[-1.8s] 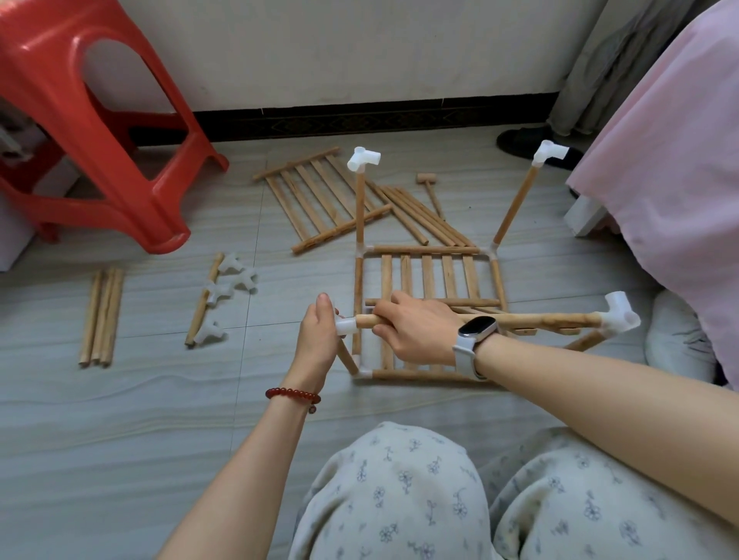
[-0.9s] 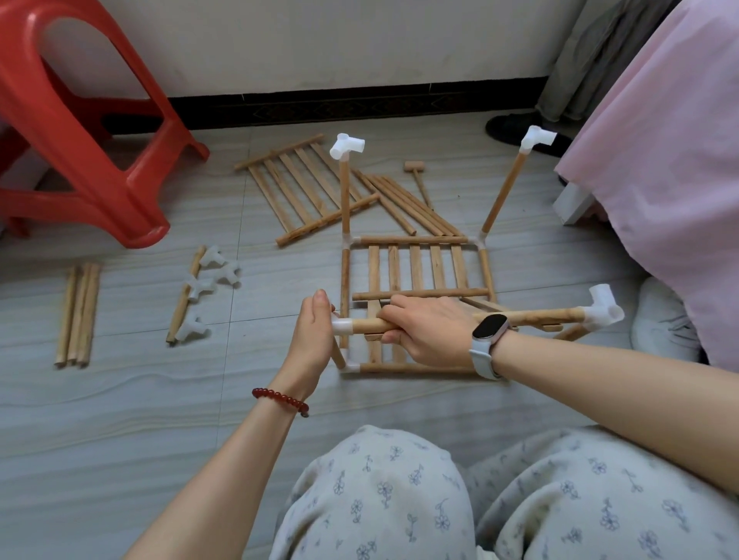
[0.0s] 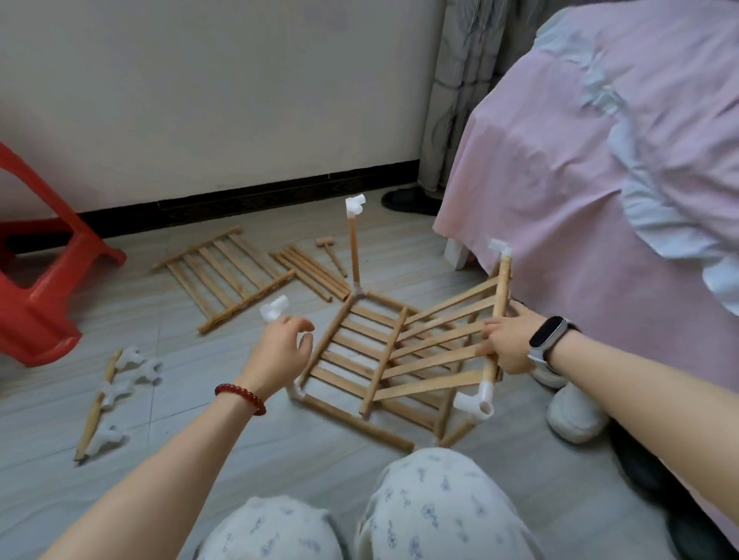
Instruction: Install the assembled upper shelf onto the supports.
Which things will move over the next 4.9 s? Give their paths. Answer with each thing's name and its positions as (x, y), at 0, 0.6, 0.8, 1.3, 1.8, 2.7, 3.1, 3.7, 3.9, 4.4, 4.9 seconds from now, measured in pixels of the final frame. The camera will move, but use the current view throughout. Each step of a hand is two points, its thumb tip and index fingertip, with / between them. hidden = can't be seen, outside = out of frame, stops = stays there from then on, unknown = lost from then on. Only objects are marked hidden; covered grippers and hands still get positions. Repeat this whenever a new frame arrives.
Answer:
slatted wooden shelf panel: (441, 341) (459, 333) (458, 336) (404, 303) (405, 303) (402, 310) (382, 300) (365, 290) (389, 281) (408, 286) (407, 286)
wooden rack base with upright supports: (381, 364) (360, 347) (356, 343) (359, 364) (358, 369) (360, 373) (349, 374) (349, 351) (365, 350) (388, 351) (385, 350)
white plastic corner connector: (477, 403) (530, 425) (535, 424) (508, 389) (504, 394) (502, 408) (505, 335) (481, 262) (479, 237) (468, 225) (461, 227)
left hand: (308, 329)/(312, 322) (283, 302)/(292, 302) (279, 308)/(288, 314) (276, 351)/(284, 371) (270, 356)/(283, 374) (254, 364)/(270, 372) (262, 367)/(258, 355) (270, 305)/(278, 294) (301, 327)/(300, 312) (315, 365)/(297, 362) (318, 365)/(304, 361)
right hand: (491, 361)/(475, 354) (382, 385)/(380, 379) (386, 384)/(383, 381) (320, 343)/(323, 336) (317, 336)/(319, 324) (308, 350)/(320, 352) (335, 361)/(359, 383) (376, 344)/(400, 354) (422, 333)/(435, 336) (322, 357)/(321, 343) (324, 354)/(326, 352)

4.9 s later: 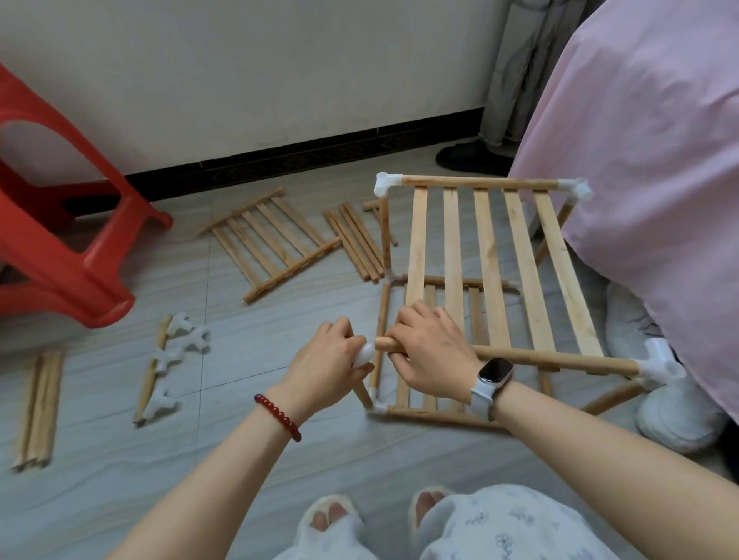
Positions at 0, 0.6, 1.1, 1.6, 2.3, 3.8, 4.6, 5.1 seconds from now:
slatted wooden shelf panel: (490, 266) (484, 268) (482, 264) (480, 261) (486, 268) (300, 300) (286, 269) (236, 281)
wooden rack base with upright supports: (456, 343) (455, 344) (452, 345) (452, 336) (471, 344) (315, 387) (336, 313) (302, 311)
white plastic corner connector: (576, 188) (559, 185) (555, 188) (549, 189) (567, 181) (382, 200) (384, 201) (331, 204)
left hand: (376, 356)/(358, 349) (383, 376)/(392, 351) (357, 330)/(364, 349) (363, 333)/(365, 348) (361, 312)/(376, 341) (246, 355)/(239, 337) (365, 233)/(363, 190) (314, 225)/(308, 195)
right hand: (384, 345)/(384, 341) (405, 382)/(399, 361) (439, 373)/(457, 366) (432, 373)/(454, 365) (615, 303)/(599, 302) (405, 349)/(391, 319) (432, 241)/(427, 239) (377, 258)/(378, 249)

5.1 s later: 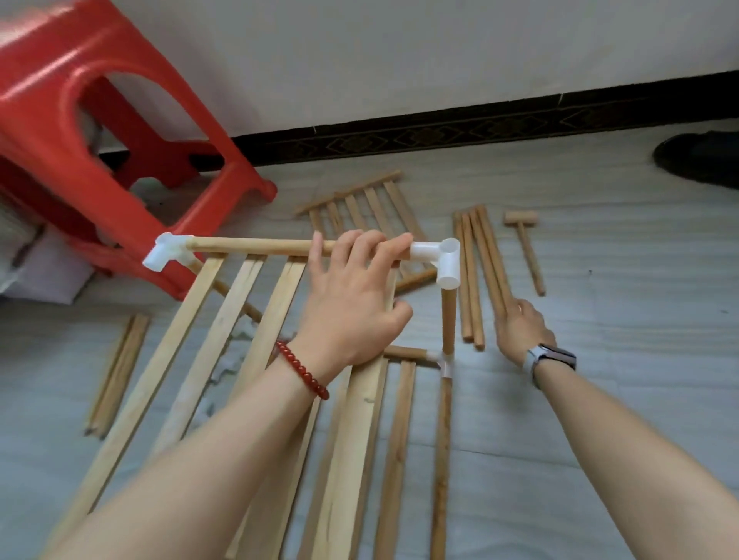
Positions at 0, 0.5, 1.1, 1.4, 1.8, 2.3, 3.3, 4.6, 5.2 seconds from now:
slatted wooden shelf panel: (252, 375) (255, 369) (241, 407) (240, 414) (309, 477) (323, 460) (213, 493) (294, 501) (319, 469)
wooden rack base with upright supports: (341, 456) (337, 448) (302, 516) (263, 547) outside outside outside outside outside
wooden dowel rod: (487, 263) (480, 287) hidden hidden hidden outside hidden hidden hidden
wooden dowel rod: (497, 260) (500, 279) (603, 230) (330, 315) (386, 376) (380, 226) outside outside outside
white plastic corner connector: (443, 259) (439, 262) (424, 277) (380, 323) (436, 342) (478, 308) (531, 511) hidden outside
left hand: (403, 294)/(407, 233) (399, 294)/(405, 237) (361, 333)/(350, 272) (219, 467)/(194, 373) outside/(284, 471) (304, 559)/(302, 440) outside outside/(231, 497) outside/(168, 557)
right hand: (501, 318)/(507, 300) (517, 351)/(520, 326) (562, 359)/(565, 368) (406, 504)/(387, 506) (503, 557)/(478, 518) (480, 354)/(459, 359) outside outside outside

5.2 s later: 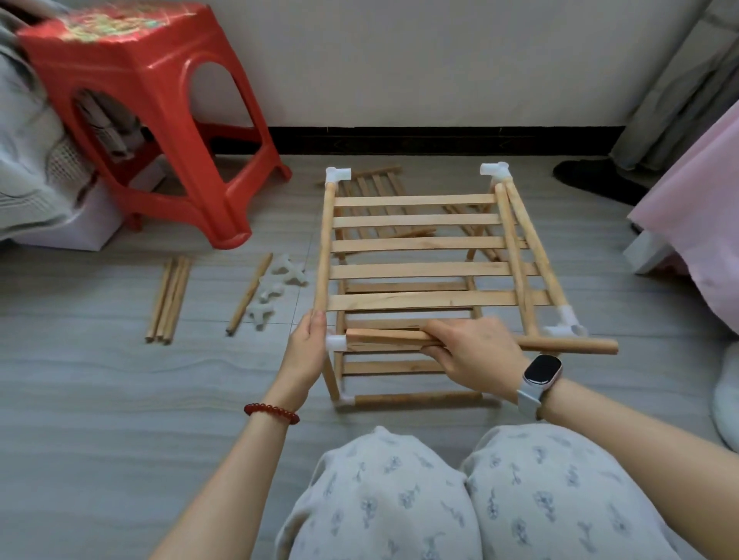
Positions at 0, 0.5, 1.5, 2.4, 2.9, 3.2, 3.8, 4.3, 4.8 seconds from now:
slatted wooden shelf panel: (430, 244) (425, 245) (433, 243) (445, 238) (447, 238) (444, 236) (448, 238) (464, 239) (474, 240)
wooden rack base with upright supports: (406, 323) (409, 324) (435, 318) (466, 309) (469, 312) (464, 311) (461, 308) (482, 311) (496, 330)
wooden dowel rod: (483, 342) (463, 344) (450, 346) (450, 346) (450, 346) (450, 346) (450, 348) (440, 348) (450, 359)
white plastic corner connector: (568, 324) (568, 324) hidden (567, 318) (573, 315) (568, 313) (579, 321) (576, 324) (581, 314)
left hand: (318, 308)/(333, 314) (315, 308)/(334, 319) (468, 319)/(468, 274) (500, 292)/(563, 265) (498, 289)/(555, 262) (497, 289)/(553, 262) (501, 309)/(540, 269) (583, 337)/(571, 300) (603, 329)/(582, 322)
right hand: (418, 339)/(423, 333) (394, 346)/(398, 333) (532, 291)/(527, 264) (542, 314)/(550, 332) (542, 309)/(553, 322) (537, 310)/(550, 323) (541, 333)/(534, 325) (540, 363)/(525, 363) (534, 359)/(531, 360)

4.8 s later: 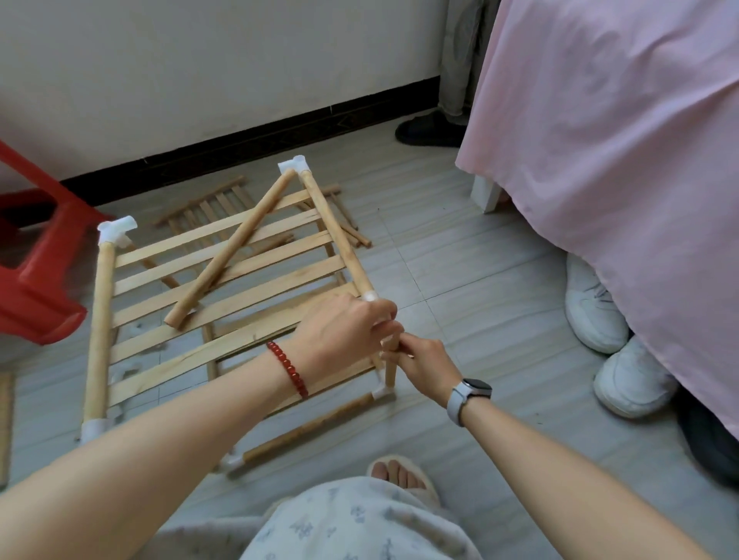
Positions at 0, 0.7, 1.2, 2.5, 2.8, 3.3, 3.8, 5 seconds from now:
slatted wooden shelf panel: (225, 275) (202, 282) (189, 286) (210, 285) (201, 289) (164, 298) (164, 298) (208, 282)
wooden rack base with upright supports: (289, 364) (259, 367) (239, 378) (250, 371) (242, 380) (212, 385) (212, 385) (262, 344)
wooden dowel rod: (271, 404) (250, 393) (243, 398) (260, 401) (260, 401) (233, 402) (203, 399) (196, 390)
white plastic corner connector: (375, 309) (368, 320) (367, 323) (399, 339) (422, 344) (387, 343) (362, 341) (340, 344)
left hand: (407, 313)/(395, 308) (360, 351)/(347, 364) (323, 332)/(326, 329) (314, 316)/(355, 259) (356, 328)/(361, 293) (355, 371)/(351, 373) (367, 340)/(341, 367) (355, 348)/(320, 353)
right hand: (384, 351)/(383, 352) (360, 297)/(353, 296) (342, 310)/(349, 319) (387, 334)/(415, 350) (415, 328)/(412, 354) (392, 312)/(383, 345) (383, 304)/(337, 360) (361, 345)/(351, 365)

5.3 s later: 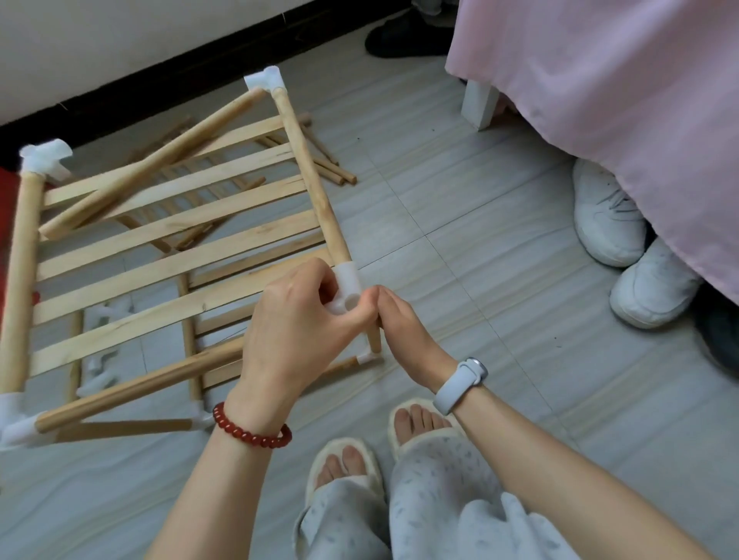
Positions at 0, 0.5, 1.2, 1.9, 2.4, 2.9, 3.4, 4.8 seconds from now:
slatted wooden shelf panel: (176, 225) (160, 228) (151, 226) (129, 223) (133, 224) (133, 230) stops
wooden rack base with upright supports: (268, 306) (257, 311) (237, 317) (217, 320) (218, 320) (221, 321) (215, 324) (203, 312)
wooden dowel rod: (185, 369) (168, 383) (169, 385) (166, 382) (174, 378) (162, 388) (169, 381) (166, 378)
white plastic corner connector: (348, 289) (339, 311) (342, 325) (343, 312) (349, 303) (341, 319) (340, 328) (347, 311)
left hand: (375, 288)/(331, 299) (368, 316)/(338, 287) (365, 323)/(324, 311) (360, 304)/(320, 351) (356, 285)/(328, 338) (363, 313)/(322, 336) (281, 302)/(282, 362) (363, 322)/(323, 352)
right hand: (371, 287)/(354, 311) (360, 302)/(355, 329) (312, 253)/(313, 265) (310, 234)/(312, 251) (310, 237)/(315, 251) (316, 255)/(322, 267) (327, 253)/(333, 250) (302, 193)/(306, 226)

